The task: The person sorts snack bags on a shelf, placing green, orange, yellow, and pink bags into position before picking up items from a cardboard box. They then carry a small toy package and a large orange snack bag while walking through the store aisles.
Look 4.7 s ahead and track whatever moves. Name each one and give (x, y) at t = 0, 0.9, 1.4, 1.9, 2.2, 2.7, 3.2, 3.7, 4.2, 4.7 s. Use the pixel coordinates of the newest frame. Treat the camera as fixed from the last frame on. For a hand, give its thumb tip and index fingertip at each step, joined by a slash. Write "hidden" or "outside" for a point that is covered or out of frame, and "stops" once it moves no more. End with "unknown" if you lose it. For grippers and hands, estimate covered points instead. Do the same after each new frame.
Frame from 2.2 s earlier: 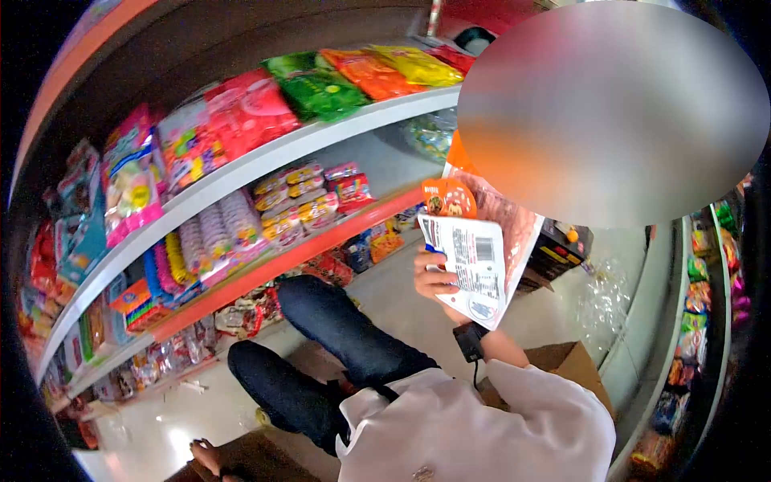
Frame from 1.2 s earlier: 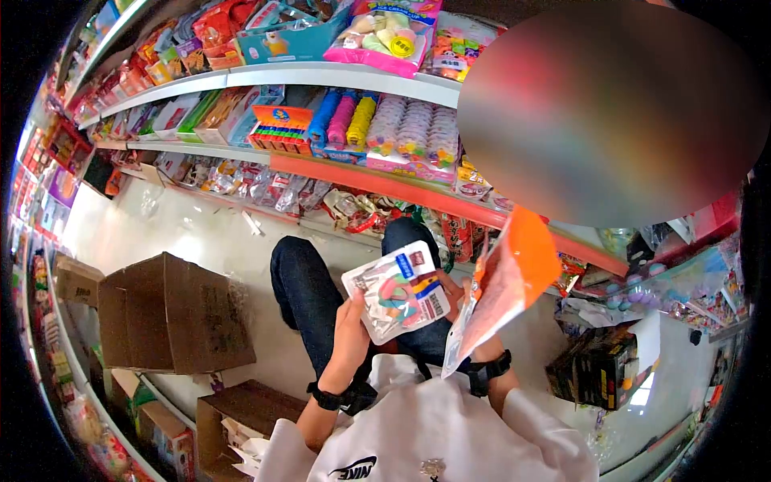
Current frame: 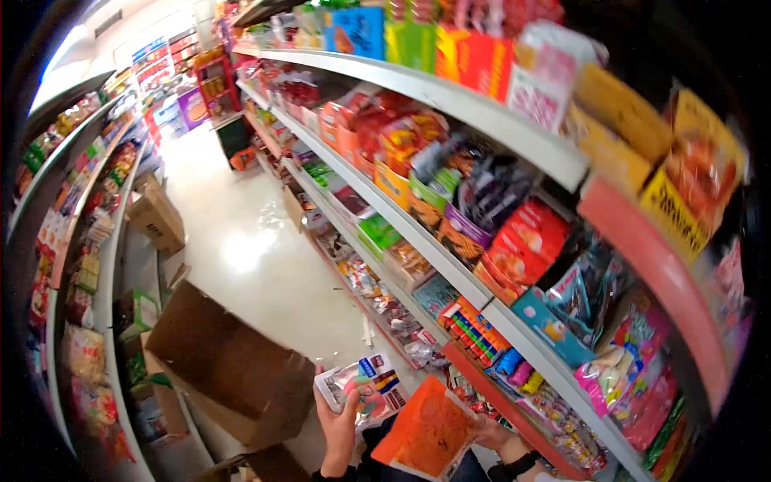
large orange snack bag: (428, 431) (76, 366) (140, 191) (155, 176) (165, 143) (143, 132) (167, 92) (156, 97) (163, 90) (169, 89)
small orange snack pouch: hidden (92, 326) (262, 148) (273, 91) (249, 71) (214, 73) (212, 75) (197, 79) (190, 83) (190, 74)
left hand: (355, 392)/(322, 371) (59, 353)/(89, 359) (95, 181)/(122, 186) (112, 166)/(132, 173) (130, 140)/(145, 146) (118, 130)/(128, 135) (150, 90)/(158, 93) (145, 93)/(152, 96) (156, 87)/(161, 90) (161, 85)/(168, 88)

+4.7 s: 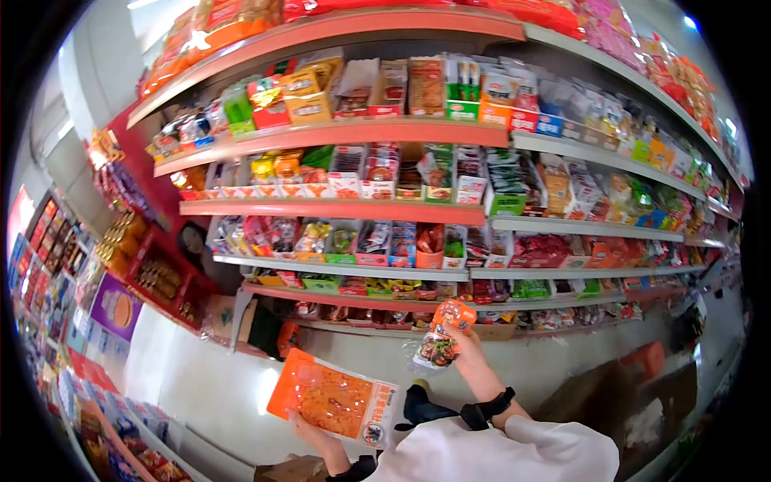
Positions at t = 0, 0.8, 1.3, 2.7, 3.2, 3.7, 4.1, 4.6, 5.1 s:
large orange snack bag: (333, 399) (382, 394) (374, 391) (261, 420) (339, 405) (377, 411) (383, 430) (393, 466) (406, 472)
small orange snack pouch: (445, 334) (516, 346) (523, 357) (437, 295) (476, 257) (458, 242) (457, 243) (453, 248) hidden
left hand: (286, 412)/(297, 399) (334, 401)/(346, 387) (330, 395)/(344, 385) (248, 422)/(250, 424) (322, 404)/(322, 411) (362, 412)/(361, 416) (378, 443)/(378, 448) (401, 474)/(402, 479) (413, 473)/(415, 478)
right hand: (447, 327)/(443, 320) (526, 340)/(522, 337) (533, 349)/(533, 346) (447, 293)/(446, 294) (487, 260)/(482, 260) (464, 245)/(464, 246) (464, 244)/(464, 244) (450, 251)/(455, 244) (446, 245)/(453, 237)

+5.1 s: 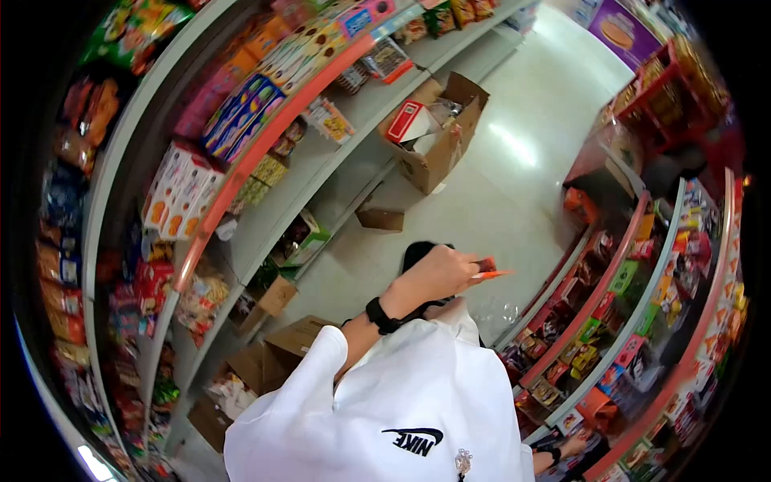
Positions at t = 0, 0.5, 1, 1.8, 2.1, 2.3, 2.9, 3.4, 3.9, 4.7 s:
large orange snack bag: (487, 272) (408, 318) (311, 400) outside outside outside (301, 478) (283, 472) (360, 475) (506, 396)
left hand: (479, 279)/(469, 275) (397, 329)/(390, 326) (310, 409)/(308, 410) outside outside outside outside outside outside (563, 389)/(544, 376)
right hand: (584, 427)/(582, 436) (575, 388)/(578, 395) (557, 351)/(565, 355) (345, 323)/(350, 317) (331, 325)/(334, 316) (309, 343)/(310, 335) (300, 443)/(314, 448) (280, 459)/(289, 463) (346, 465)/(351, 470) (496, 408)/(502, 410)

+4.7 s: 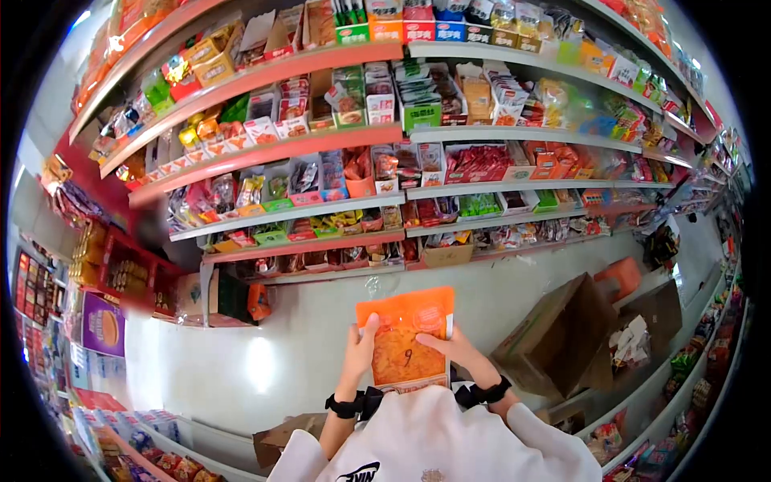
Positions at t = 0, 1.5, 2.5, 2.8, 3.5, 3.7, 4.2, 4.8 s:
large orange snack bag: (407, 340) (511, 326) (597, 327) (616, 301) (631, 243) (626, 226) (645, 221) (658, 222)
small white package with colorful contents: hidden (485, 354) (597, 338) (621, 307) (647, 245) (638, 230) (649, 227) (659, 227)
left hand: (368, 314)/(375, 322) (467, 341)/(456, 365) (544, 314)/(541, 321) (571, 277)/(567, 284) (569, 240)/(568, 256) (596, 222)/(600, 237) (628, 214)/(628, 220) (641, 208)/(641, 216)
right hand: (418, 340)/(418, 324) (525, 333)/(517, 330) (612, 334)/(611, 333) (636, 313)/(630, 312) (657, 252)/(651, 247) (652, 235)/(644, 229) (662, 233)/(654, 230) (669, 235)/(663, 236)

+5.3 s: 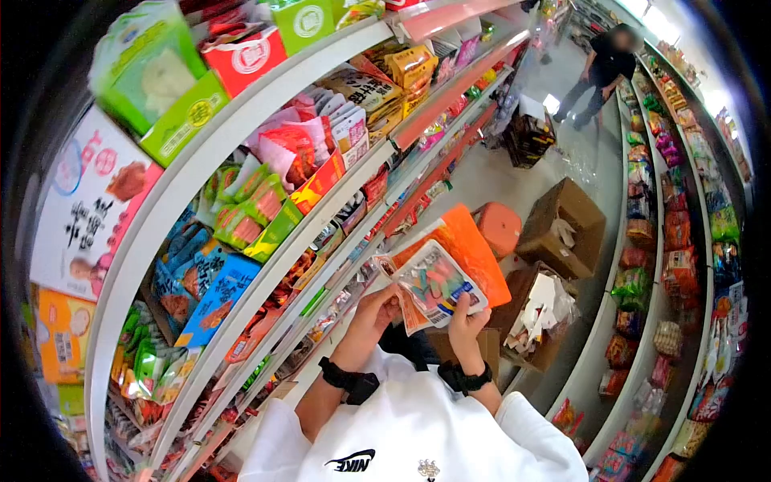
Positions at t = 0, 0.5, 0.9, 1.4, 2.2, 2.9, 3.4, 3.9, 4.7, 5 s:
large orange snack bag: (443, 265) (454, 234) (511, 194) (532, 169) (506, 128) (540, 202) (547, 214) (550, 209) (549, 210) (539, 208)
small white package with colorful contents: (438, 284) (452, 249) (515, 205) (538, 176) (510, 126) hidden hidden hidden hidden hidden
left hand: (389, 287)/(399, 290) (403, 255)/(411, 260) (472, 211)/(477, 219) (507, 180)/(514, 186) (485, 134)/(488, 140) (524, 204)/(526, 201) (527, 213)/(529, 209) (548, 197)/(551, 195) (533, 201)/(537, 199) (527, 203)/(529, 203)
right hand: (464, 291)/(460, 290) (470, 251)/(467, 257) (529, 204)/(528, 205) (547, 176)/(545, 178) (523, 136)/(521, 128) (568, 203)/(563, 196) (567, 206)/(564, 199) (565, 210)/(559, 200) (572, 209)/(564, 191) (566, 205)/(556, 189)

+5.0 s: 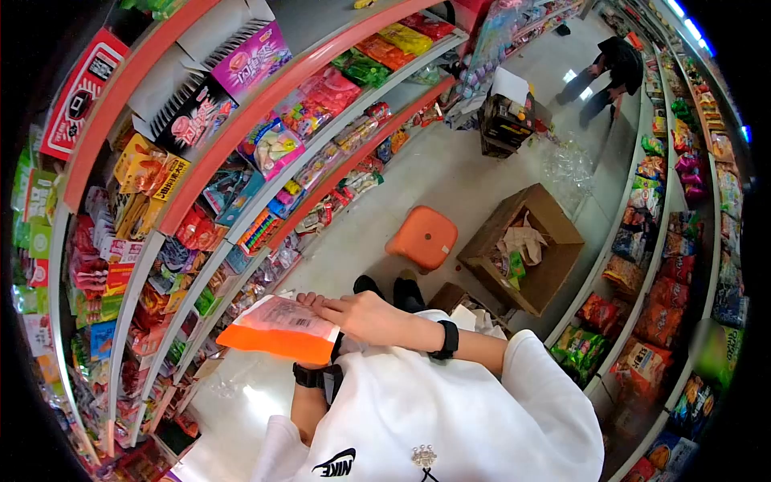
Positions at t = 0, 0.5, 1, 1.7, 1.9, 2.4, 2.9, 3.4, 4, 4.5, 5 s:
large orange snack bag: (281, 329) (316, 252) (376, 215) (361, 293) (373, 282) (463, 245) (455, 227) (380, 253) (373, 239) (383, 257) (385, 281)
small white package with colorful contents: hidden (291, 286) (328, 249) (363, 260) (384, 267) (459, 238) (452, 232) (380, 248) (366, 235) (378, 252) (382, 274)
clear plastic wrapper: hidden hidden hidden hidden hidden hidden hidden (352, 312) (352, 312) (354, 332) (418, 373)
left hand: (295, 305)/(300, 304) (242, 285)/(262, 260) (304, 255)/(307, 248) (344, 270)/(342, 257) (373, 270)/(370, 259) (470, 242)/(464, 231) (459, 237)/(454, 234) (382, 239)/(379, 238) (370, 229)/(363, 227) (384, 247)/(373, 245) (387, 271)/(379, 263)
right hand: (345, 327)/(321, 306) (319, 289)/(317, 258) (363, 263)/(368, 235) (422, 254)/(422, 277) (415, 262)/(409, 257) (462, 270)/(468, 244) (439, 243)/(445, 249) (397, 306)/(388, 312) (377, 292)/(382, 302) (369, 324)/(365, 322) (429, 396)/(435, 399)

